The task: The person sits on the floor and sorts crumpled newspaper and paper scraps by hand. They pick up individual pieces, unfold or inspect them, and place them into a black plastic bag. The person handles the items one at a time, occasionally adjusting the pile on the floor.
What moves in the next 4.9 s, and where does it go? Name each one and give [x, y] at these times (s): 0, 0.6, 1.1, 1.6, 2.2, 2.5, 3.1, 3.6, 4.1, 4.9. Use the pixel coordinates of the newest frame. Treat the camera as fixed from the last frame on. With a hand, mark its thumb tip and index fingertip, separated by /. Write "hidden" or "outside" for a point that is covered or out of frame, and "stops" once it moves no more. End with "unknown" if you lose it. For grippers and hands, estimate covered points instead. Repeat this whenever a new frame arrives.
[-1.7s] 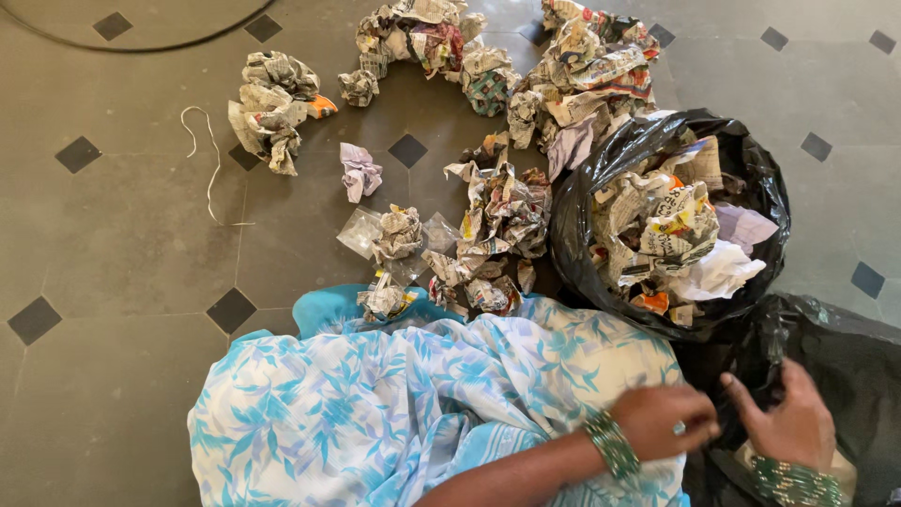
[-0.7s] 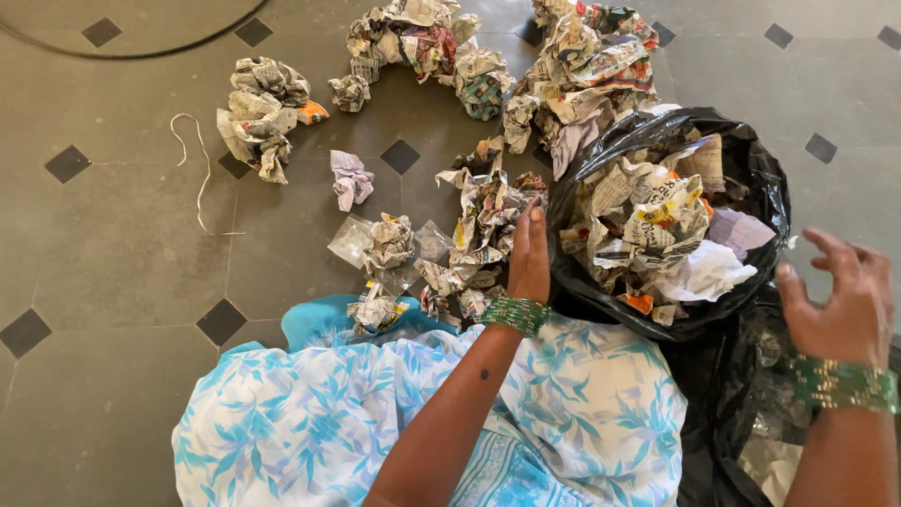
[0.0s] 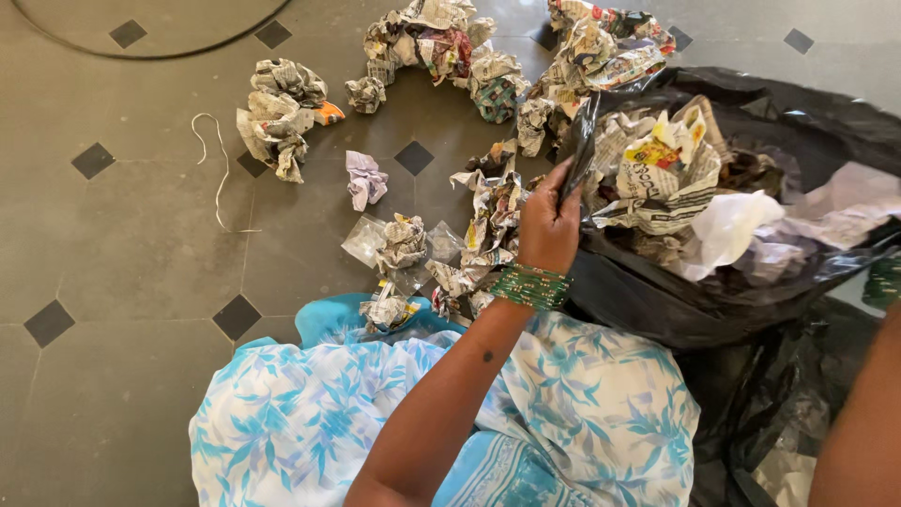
black plastic bag full of paper: [732, 208] [709, 219] [699, 215] [666, 204] [669, 184] [687, 189] [648, 183] [668, 190] [686, 198] [686, 198]
black bag holding clear plastic scraps: [774, 415] [774, 415] [774, 415] [774, 415] [774, 415] [774, 415] [815, 415] [784, 390] [771, 394] [771, 394]
left hand: [578, 186]/[579, 160] [586, 183]/[584, 168] [599, 197]/[610, 177] [598, 205]/[598, 171] [522, 311]/[516, 268] [577, 296]/[536, 236] [577, 256]/[559, 244] [580, 277]/[552, 230] [463, 301]/[461, 269] [398, 265]/[382, 237]
right hand: [847, 211]/[859, 202] [673, 254]/[706, 161] [618, 264]/[613, 225] [593, 239]/[606, 198] [593, 220]/[610, 177] [683, 260]/[675, 200] [685, 345]/[705, 341] [654, 355]/[685, 326] [539, 344]/[542, 311] [440, 253]/[452, 214]

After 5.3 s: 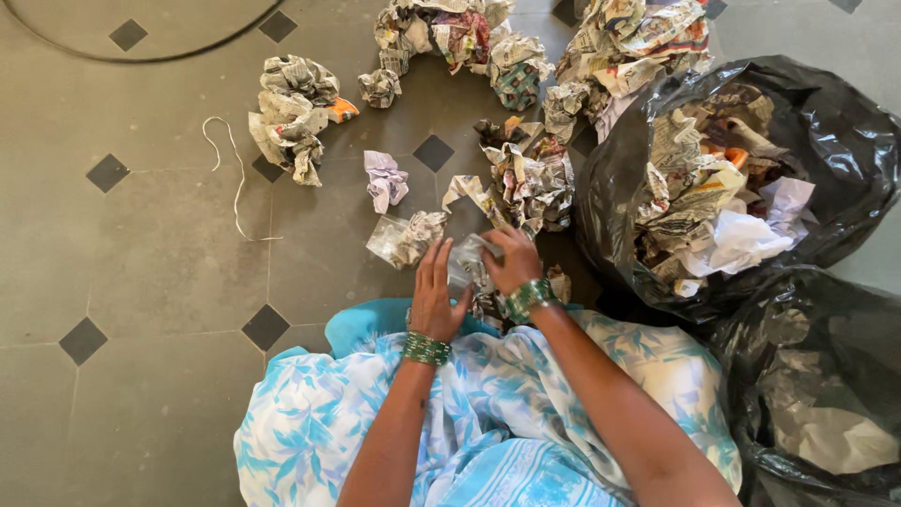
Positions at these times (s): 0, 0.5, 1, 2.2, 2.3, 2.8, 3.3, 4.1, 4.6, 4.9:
small clear plastic packet: [469, 262] [527, 298] [608, 371] [704, 376] hidden hidden hidden hidden hidden hidden
clear plastic pouch: [389, 241] [389, 241] [389, 241] [389, 241] [389, 241] [389, 244] [421, 252] [490, 317] [522, 325] [539, 360]
left hand: [470, 286]/[448, 244] [490, 301]/[510, 302] [601, 363]/[617, 355] [489, 305]/[487, 279] [427, 285]/[420, 261] [401, 267]/[389, 246] [403, 252]/[396, 246] [451, 304]/[477, 294] [490, 321]/[500, 308] [519, 324]/[562, 309]
right hand: [483, 254]/[485, 242] [545, 348]/[527, 321] [614, 384]/[607, 351] [687, 353]/[683, 343] [581, 362]/[575, 349] [422, 275]/[395, 261] [459, 250]/[456, 238] [512, 301]/[509, 296] [561, 305]/[554, 292] [540, 377]/[535, 332]

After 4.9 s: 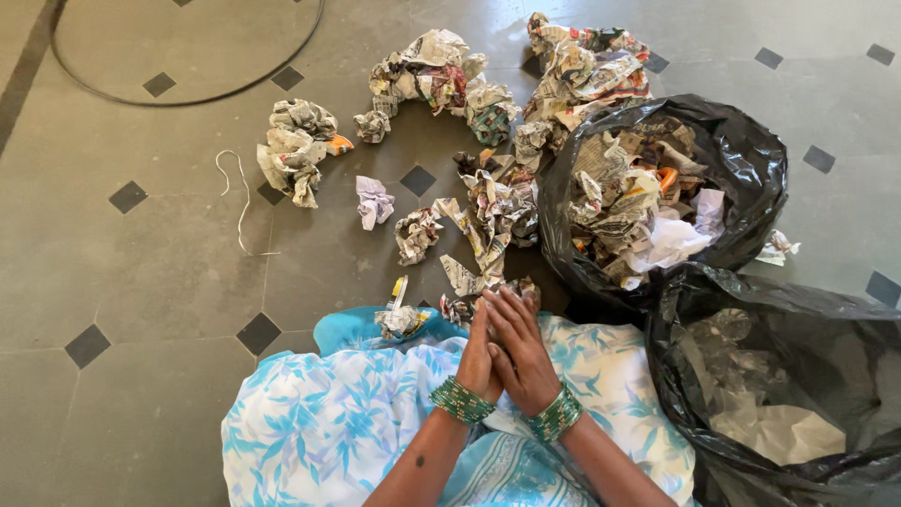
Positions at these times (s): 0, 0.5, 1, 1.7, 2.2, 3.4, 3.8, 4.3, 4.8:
clear plastic pouch: [493, 331] [724, 339] [766, 362] hidden hidden hidden hidden hidden hidden
newspaper piece with green and purple print: [515, 292] [515, 292] [515, 292] [515, 292] [497, 301] [441, 281] [443, 285] [427, 286] [445, 276]
left hand: [480, 309]/[519, 298] [672, 394]/[671, 365] [690, 419]/[681, 362] [571, 364]/[565, 317] [413, 332]/[406, 298] [436, 287]/[427, 264] [424, 277]/[425, 279] [423, 273]/[419, 276] [421, 278]/[418, 266]
right hand: [492, 344]/[488, 305] [725, 324]/[707, 343] [769, 343]/[762, 358] [680, 319]/[679, 302] [490, 316]/[477, 296] [455, 296]/[451, 262] [470, 271]/[467, 275] [430, 310]/[433, 256] [486, 255]/[495, 232]

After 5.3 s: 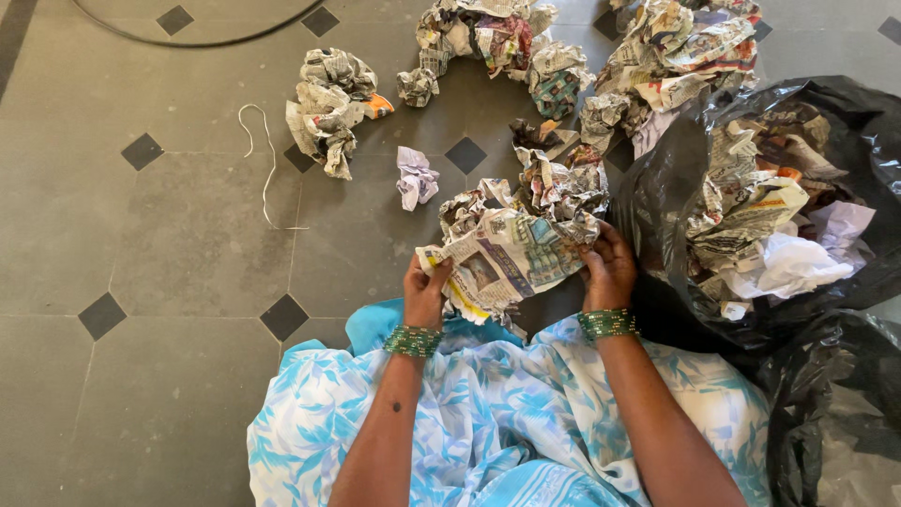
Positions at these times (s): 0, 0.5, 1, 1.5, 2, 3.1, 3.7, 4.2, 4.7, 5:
black plastic bag full of paper: [763, 211] [763, 211] [763, 211] [763, 211] [763, 211] [738, 223] [779, 217] [807, 227] stops
newspaper piece with yellow advert: hidden [457, 301] [457, 301] [457, 301] [457, 301] [457, 301] [457, 301] [457, 301] [468, 297] [468, 287]
newspaper piece with green and purple print: [510, 258] [508, 261] [507, 269] [494, 293] [608, 326] [679, 238] [719, 246] [736, 247] [774, 273] [774, 273]
left hand: [449, 262]/[447, 255] [424, 259]/[426, 269] [429, 256]/[429, 256] [484, 292]/[481, 270] [589, 332]/[598, 296] [658, 307]/[659, 253] [666, 335]/[661, 265] [690, 354]/[688, 276] [469, 307]/[455, 272] [471, 299]/[456, 282]
right hand: [584, 249]/[596, 223] [584, 257]/[594, 261] [575, 261]/[592, 270] [501, 301]/[509, 273] [640, 325]/[634, 320] [661, 259]/[690, 202] [711, 277]/[729, 202] [739, 296]/[743, 192] [592, 320]/[592, 277] [500, 321]/[496, 287]

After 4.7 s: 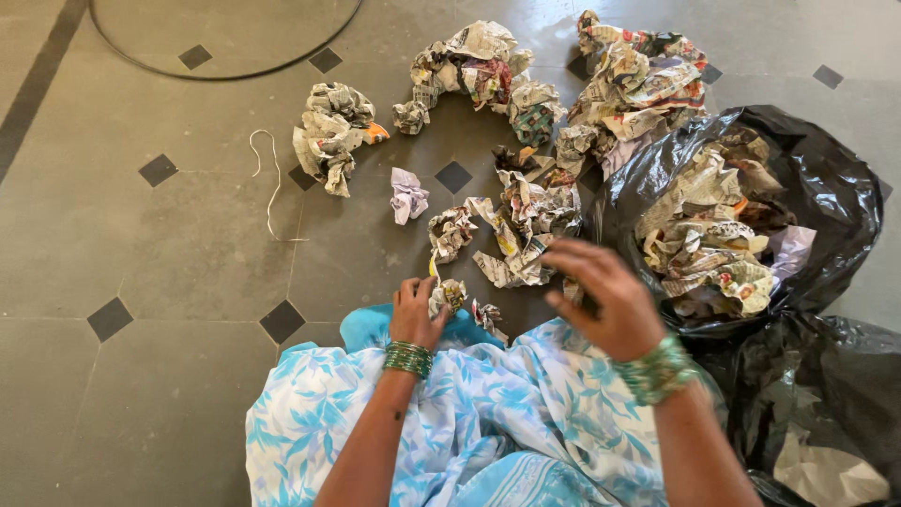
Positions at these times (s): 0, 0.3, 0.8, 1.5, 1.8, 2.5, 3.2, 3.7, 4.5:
black plastic bag full of paper: [739, 221] [739, 221] [739, 221] [739, 221] [739, 221] [739, 221] [739, 221] [739, 221] [706, 221]
newspaper piece with yellow advert: [446, 297] [448, 292] [480, 275] [479, 293] [481, 295] [467, 288] [422, 330] [552, 305] [668, 241]
left hand: [447, 307]/[435, 274] [451, 304]/[437, 289] [452, 293]/[450, 282] [425, 278]/[433, 277] [419, 275]/[428, 279] [418, 280]/[418, 274] [413, 291]/[436, 282] [508, 305]/[507, 284] [664, 301]/[651, 224]
right hand: [551, 301]/[549, 261] [476, 319]/[473, 288] [497, 295]/[501, 280] [529, 270]/[525, 275] [545, 265]/[532, 274] [525, 293]/[520, 280] [444, 391]/[423, 367] [565, 304]/[566, 294] [653, 268]/[671, 210]

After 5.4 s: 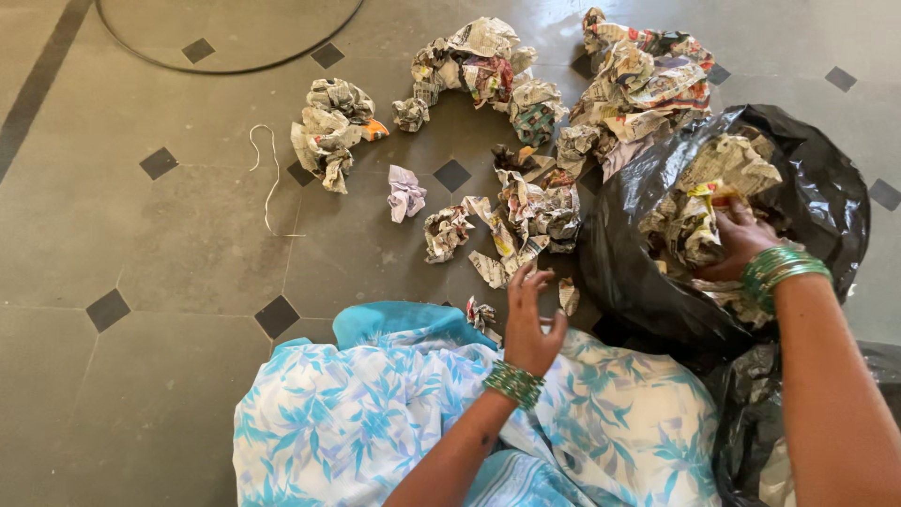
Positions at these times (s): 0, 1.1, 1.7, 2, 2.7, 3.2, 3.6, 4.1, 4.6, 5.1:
newspaper piece with yellow advert: [711, 211] [731, 192] stops
torn newspaper piece with pink picture: [504, 263] [500, 301] [498, 337] [492, 321] [489, 306] stops
left hand: [560, 312]/[551, 271] [482, 308]/[477, 285] [484, 334]/[469, 295] [461, 300]/[468, 304] [456, 297]/[451, 286] [452, 296]/[443, 299] [460, 299]/[453, 298] [468, 306]/[462, 305] [447, 294]/[448, 308] [446, 292]/[446, 308]
right hand: [694, 282]/[710, 209] [508, 333]/[504, 282] [500, 317]/[501, 317] [509, 327]/[504, 286] [527, 298]/[522, 300] [547, 301]/[538, 286] [542, 284]/[554, 247] [513, 307]/[536, 267] [532, 289]/[530, 272] [532, 287]/[525, 272]

